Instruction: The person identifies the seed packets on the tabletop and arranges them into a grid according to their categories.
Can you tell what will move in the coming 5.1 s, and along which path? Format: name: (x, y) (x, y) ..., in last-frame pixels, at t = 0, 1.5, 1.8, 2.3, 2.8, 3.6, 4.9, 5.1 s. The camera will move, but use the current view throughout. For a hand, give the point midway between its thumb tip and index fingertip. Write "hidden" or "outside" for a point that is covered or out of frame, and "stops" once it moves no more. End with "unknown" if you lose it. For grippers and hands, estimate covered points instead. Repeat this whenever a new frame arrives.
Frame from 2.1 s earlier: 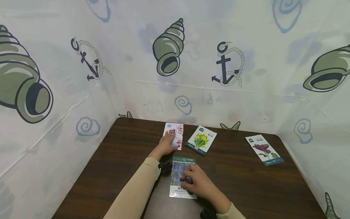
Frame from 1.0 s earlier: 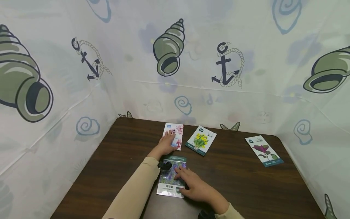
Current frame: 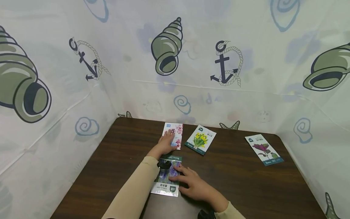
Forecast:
right hand: (169, 183) (195, 153) (196, 153) (197, 153) (198, 153) (254, 145) (260, 151) (258, 151)

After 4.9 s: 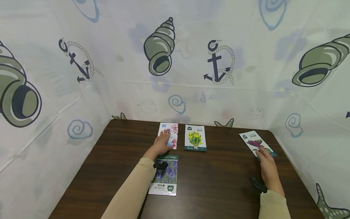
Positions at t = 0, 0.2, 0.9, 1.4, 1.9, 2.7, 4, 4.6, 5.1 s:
purple leafy vegetable seed packet: (258, 145) (256, 145) (252, 145) (251, 146) (244, 151) (240, 154) (225, 169) (215, 172) (209, 176)
right hand: (254, 147) (252, 148) (249, 149) (246, 150) (241, 153) (235, 157) (216, 169) (207, 168) (201, 173)

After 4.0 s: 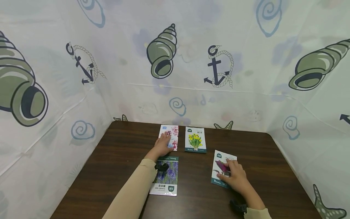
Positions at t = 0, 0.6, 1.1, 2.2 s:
purple leafy vegetable seed packet: (224, 169) (215, 172) (209, 176) (192, 175)
right hand: (215, 170) (207, 169) (201, 174) (187, 174)

